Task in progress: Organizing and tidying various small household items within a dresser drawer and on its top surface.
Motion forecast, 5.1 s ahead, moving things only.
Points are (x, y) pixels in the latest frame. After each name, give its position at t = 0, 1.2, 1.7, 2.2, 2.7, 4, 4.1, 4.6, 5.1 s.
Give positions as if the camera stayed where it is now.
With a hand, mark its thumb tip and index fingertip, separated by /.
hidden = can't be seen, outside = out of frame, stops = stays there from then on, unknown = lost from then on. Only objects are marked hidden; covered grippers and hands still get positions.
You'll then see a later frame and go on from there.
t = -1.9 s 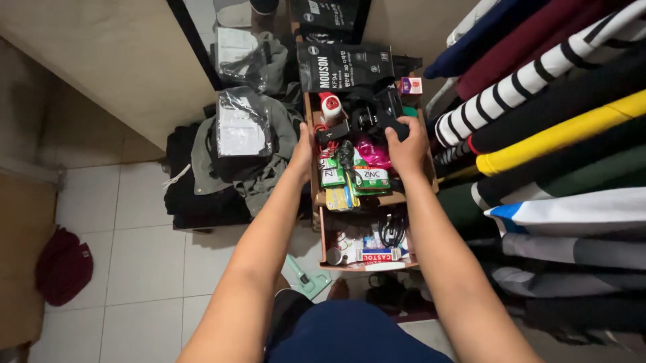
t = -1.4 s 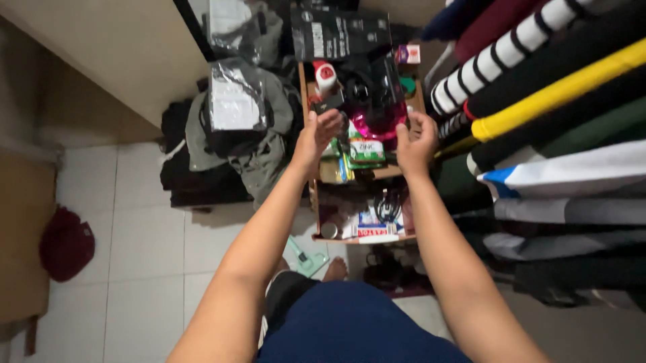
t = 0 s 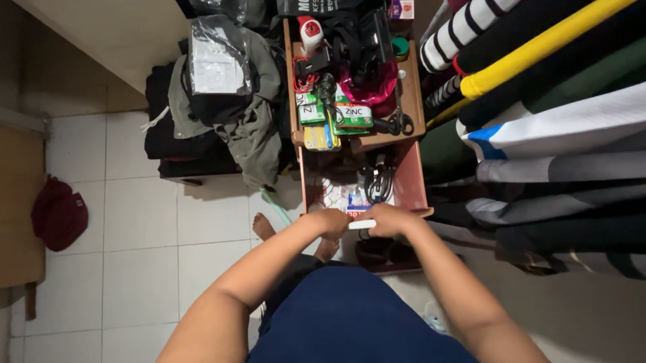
black and white hair styler with cord: (378, 182) (375, 192) (364, 195) (381, 201) (372, 204) (246, 70) (260, 60) outside outside
left hand: (342, 231)/(347, 225) (370, 204)/(366, 191) (351, 179)/(353, 179) (352, 174)/(356, 171) (342, 172)/(349, 182) (246, 70)/(247, 59) (261, 62)/(262, 51) (324, 4)/outside outside
right hand: (372, 233)/(354, 225) (367, 177)/(379, 182) (365, 184)/(362, 191) (386, 198)/(382, 202) (378, 207)/(371, 205) (254, 93)/(257, 60) (262, 87)/(267, 50) (300, 36)/outside (327, 25)/outside

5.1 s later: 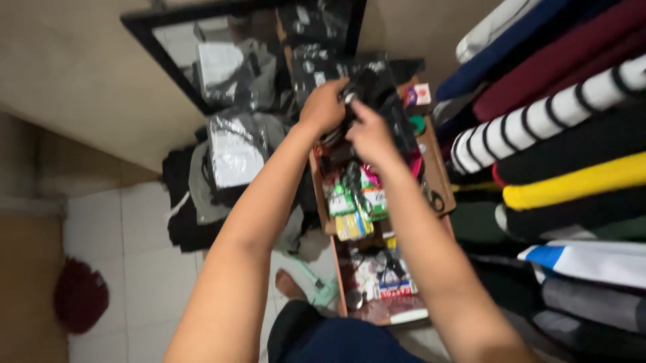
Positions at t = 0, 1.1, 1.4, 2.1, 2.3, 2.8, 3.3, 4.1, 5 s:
black and white hair styler with cord: (351, 99) (334, 131) stops
bundled black cable: hidden (376, 274) (401, 283) (468, 244) (449, 219) (437, 197) (431, 223) stops
yellow and red packet: hidden hidden hidden (386, 266) (386, 266) (386, 266) (379, 259) (362, 252) (385, 276)
left hand: (342, 98)/(347, 79) (358, 263)/(356, 256) (382, 283)/(372, 247) (430, 204)/(437, 193) (413, 208)/(409, 183) (387, 221)/(395, 206) (364, 247)/(370, 245) (348, 244)/(344, 237) (383, 269)/(385, 259)
right hand: (350, 130)/(351, 104) (381, 273)/(381, 261) (392, 268)/(392, 261) (425, 215)/(437, 186) (424, 196)/(434, 174) (421, 175)/(432, 162) (397, 248)/(395, 250) (372, 248)/(375, 252) (407, 249)/(406, 248)

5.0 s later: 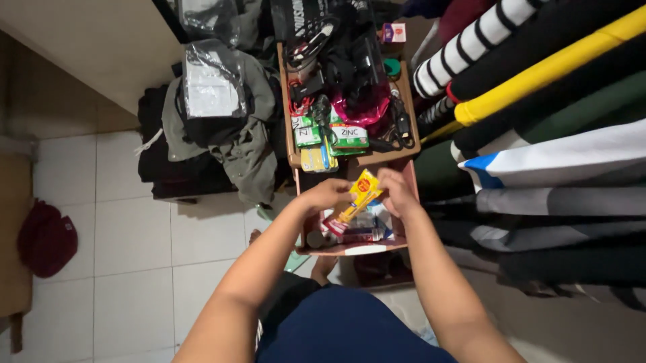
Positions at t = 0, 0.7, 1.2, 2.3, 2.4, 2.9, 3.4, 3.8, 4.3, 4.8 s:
yellow and red packet: (355, 200) (382, 148) (386, 131) (376, 126) stops
small white box: (369, 174) (369, 174) (369, 174) (369, 174) (369, 174) (362, 180) (356, 188) (344, 192) (349, 198) (301, 167)
left hand: (355, 198)/(358, 192) (363, 141)/(361, 135) (365, 153)/(368, 145) (333, 187)/(342, 176) (323, 192)/(331, 181) (311, 204)/(317, 193) (331, 200)/(335, 202) (330, 196)/(326, 196) (329, 204)/(326, 194) (280, 170)/(277, 139)
right hand: (380, 183)/(379, 182) (381, 154)/(380, 142) (382, 133)/(391, 128) (361, 214)/(350, 207) (356, 216)/(346, 204) (371, 179)/(365, 180) (349, 193)/(350, 190) (356, 190)/(359, 191) (370, 206)/(366, 199) (328, 174)/(332, 148)

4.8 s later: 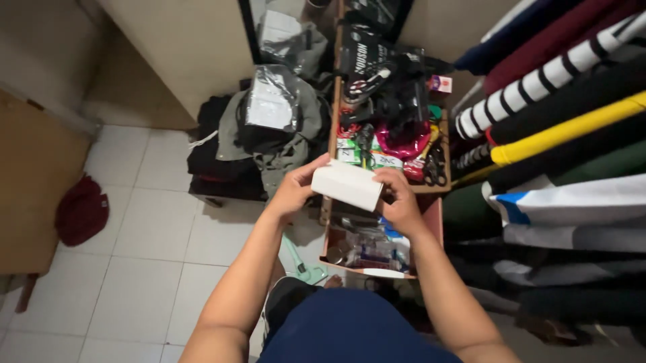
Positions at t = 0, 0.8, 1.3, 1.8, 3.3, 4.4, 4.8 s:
small white box: (347, 187) (362, 182) (395, 210) (382, 186) (327, 200) (404, 216) (402, 221)
left hand: (326, 186)/(328, 158) (336, 185)/(336, 167) (371, 216)/(370, 212) (362, 201)/(362, 192) (313, 206)/(325, 185) (389, 220)/(381, 211) (383, 222)/(379, 218)
right hand: (369, 198)/(377, 176) (393, 200)/(394, 179) (428, 204)/(429, 200) (390, 216)/(393, 200) (337, 228)/(345, 218) (400, 224)/(406, 222) (398, 228)/(397, 224)

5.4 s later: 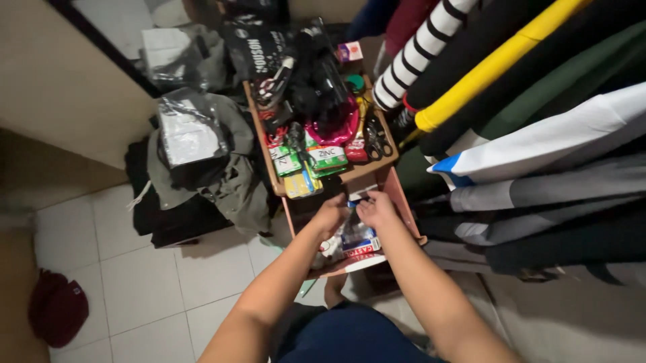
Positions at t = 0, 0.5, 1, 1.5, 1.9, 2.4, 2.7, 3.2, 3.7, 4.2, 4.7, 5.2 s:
black phone mount with straps: (317, 89) (317, 89) (317, 89) (303, 90) (293, 87) (301, 84) (294, 81) (292, 65) (298, 94) (282, 143) (291, 135) (307, 139)
left hand: (347, 213)/(346, 194) (311, 198)/(318, 180) (237, 124)/(252, 116) (244, 115)/(263, 122) (237, 115)/(260, 118) (239, 117)/(261, 113) (242, 112)/(250, 110) (234, 108)/(239, 108) (265, 125)/(294, 120) (270, 199)/(298, 141) (289, 170)/(294, 146) (330, 183)/(334, 154)
right hand: (369, 191)/(362, 195) (352, 169)/(348, 171) (337, 105)/(342, 94) (329, 90)/(330, 90) (320, 73)/(327, 79) (333, 63)/(339, 70) (335, 52)/(342, 62) (336, 47)/(345, 54) (340, 57)/(341, 61) (324, 82)/(329, 79) (383, 154)/(340, 118) (307, 201)/(352, 126)

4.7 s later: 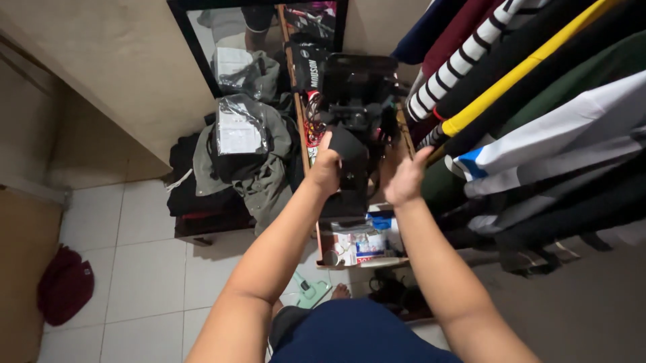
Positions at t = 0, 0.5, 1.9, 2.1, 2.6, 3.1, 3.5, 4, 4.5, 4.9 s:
black phone mount with straps: (355, 123) (370, 125) (374, 237) (368, 231) (357, 221) (353, 225) (357, 223) (350, 225) (351, 225) (359, 221)
left hand: (345, 154)/(350, 137) (378, 169)/(383, 149) (344, 243)/(344, 239) (343, 239)/(339, 233) (332, 225)/(329, 224) (329, 213)/(328, 213) (328, 203)/(330, 208) (327, 210)/(334, 214) (334, 223)/(342, 221) (345, 219)/(346, 223)
right hand: (428, 149)/(391, 122) (358, 179)/(407, 122) (398, 228)/(389, 221) (393, 223)/(385, 212) (382, 201)/(382, 199) (362, 210)/(365, 208) (376, 220)/(383, 215) (366, 233)/(369, 239) (366, 226)/(367, 223) (375, 224)/(378, 232)

